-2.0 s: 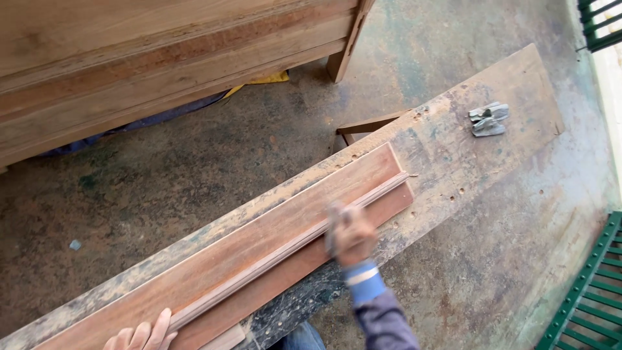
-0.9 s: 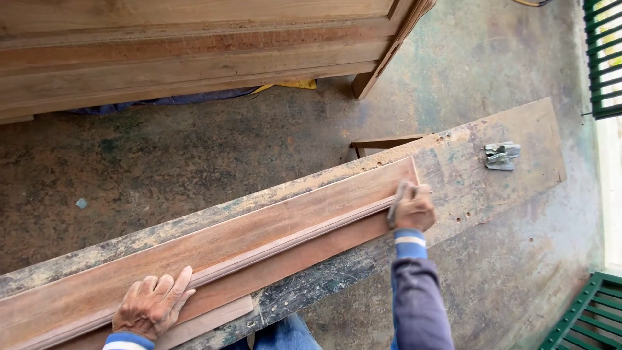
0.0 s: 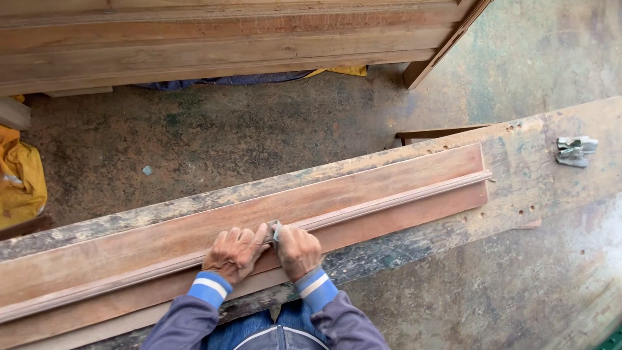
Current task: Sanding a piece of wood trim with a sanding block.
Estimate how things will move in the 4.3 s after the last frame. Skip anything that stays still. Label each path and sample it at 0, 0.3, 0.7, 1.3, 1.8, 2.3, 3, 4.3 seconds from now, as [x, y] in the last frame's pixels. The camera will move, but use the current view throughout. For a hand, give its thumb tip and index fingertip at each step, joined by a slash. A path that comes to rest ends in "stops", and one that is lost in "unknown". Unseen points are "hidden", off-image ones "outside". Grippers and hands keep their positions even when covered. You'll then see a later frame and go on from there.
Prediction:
gray folded sanding block: [273, 232] [336, 223] [346, 221] [386, 222] [346, 255] [307, 244] [256, 256] [331, 228]
long narrow wood trim strip: [248, 245] [233, 244] [248, 241] [239, 243] [212, 256] [215, 259] [233, 253] [199, 262]
left hand: [265, 248]/[264, 226] [258, 249]/[256, 226] [260, 248]/[259, 225] [261, 246]/[260, 223] [158, 285]/[148, 266] [160, 288]/[165, 257] [162, 287]/[165, 256] [159, 289]/[157, 261]
right hand: [282, 227]/[285, 227] [350, 201]/[352, 216] [363, 203]/[362, 215] [405, 203]/[410, 211] [360, 242]/[363, 244] [324, 227]/[329, 228] [266, 240]/[274, 237] [348, 211]/[346, 217]

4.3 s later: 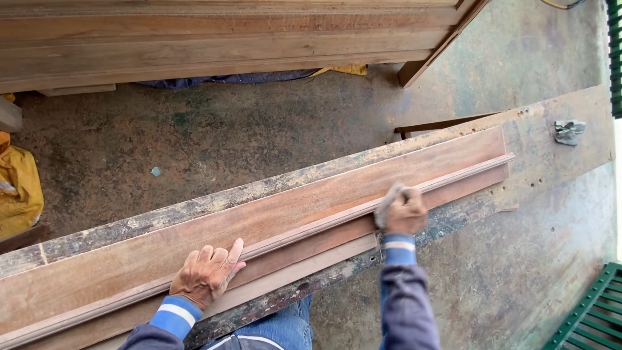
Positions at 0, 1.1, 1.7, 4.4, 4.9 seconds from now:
gray folded sanding block: [388, 206] [296, 248] [302, 245] [475, 163] [448, 175]
long narrow wood trim strip: [277, 241] [245, 254] [272, 243] hidden hidden
right hand: [404, 189]/[401, 196] [303, 224]/[305, 228] [303, 230]/[309, 225] [490, 151]/[488, 156] [469, 158]/[468, 159]

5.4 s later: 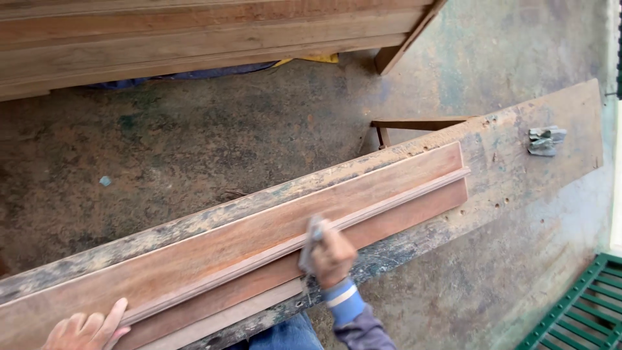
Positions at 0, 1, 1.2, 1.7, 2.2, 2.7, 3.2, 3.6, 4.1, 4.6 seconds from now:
gray folded sanding block: [310, 244] [192, 301] [190, 297] outside [123, 349] outside outside outside outside outside
long narrow wood trim strip: [277, 252] [98, 329] [89, 335] outside outside outside outside outside outside outside
left hand: [124, 327]/[122, 301] outside outside outside outside outside outside outside outside outside
right hand: [325, 229]/[324, 221] [191, 276]/[197, 270] [190, 274]/[200, 272] outside [122, 324]/[133, 322] outside outside outside outside [101, 336]/[103, 331]

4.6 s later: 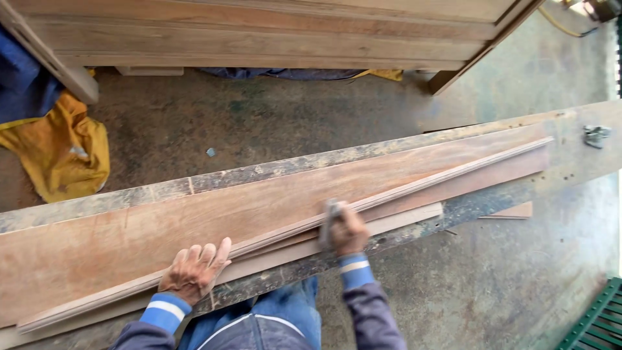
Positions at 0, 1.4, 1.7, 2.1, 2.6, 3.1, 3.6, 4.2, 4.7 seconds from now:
gray folded sanding block: [329, 224] [399, 202] [373, 216] [380, 213] [428, 199] [408, 196] [393, 196] [405, 186] [407, 184]
long narrow wood trim strip: [311, 223] [323, 225] [322, 227] [321, 225] [322, 220] [318, 218] [317, 217] [315, 216] [321, 213]
left hand: [226, 261]/[229, 238] [214, 273]/[221, 246] [215, 272]/[221, 246] [213, 272]/[220, 246] [208, 278]/[214, 249] [207, 272]/[213, 248] stops
right hand: [338, 208]/[336, 207] [405, 184]/[405, 191] [387, 194]/[388, 199] [397, 189]/[396, 194] [433, 188]/[434, 185] [411, 184]/[417, 179] [395, 187]/[404, 184] [403, 179]/[414, 175] [403, 180]/[415, 177]

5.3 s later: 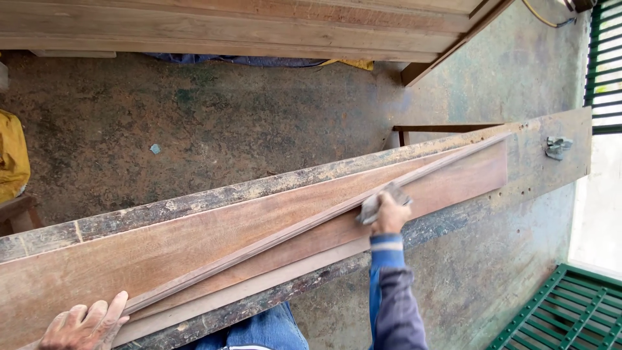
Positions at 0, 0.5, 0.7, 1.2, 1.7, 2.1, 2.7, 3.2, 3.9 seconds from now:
gray folded sanding block: [380, 202] [386, 201] [405, 187] [359, 211] [234, 299] [226, 278] [198, 281] [208, 276] [236, 267]
long narrow wood trim strip: [272, 240] [272, 241] [273, 239] [258, 243] [238, 263] [254, 262] [254, 258] [262, 256] [262, 262]
left hand: [126, 320]/[125, 291] [119, 325]/[120, 295] [115, 327]/[116, 296] [120, 317]/[123, 286] [141, 310]/[140, 283] [149, 311]/[150, 283] [153, 308]/[154, 282] [153, 305]/[155, 280] [150, 313]/[150, 288]
right hand: [383, 194]/[392, 189] [388, 190]/[399, 185] [403, 182]/[412, 180] [355, 202]/[360, 200] [238, 287]/[243, 274] [228, 270]/[235, 260] [228, 263]/[224, 250] [221, 264]/[221, 253] [251, 259]/[251, 249]

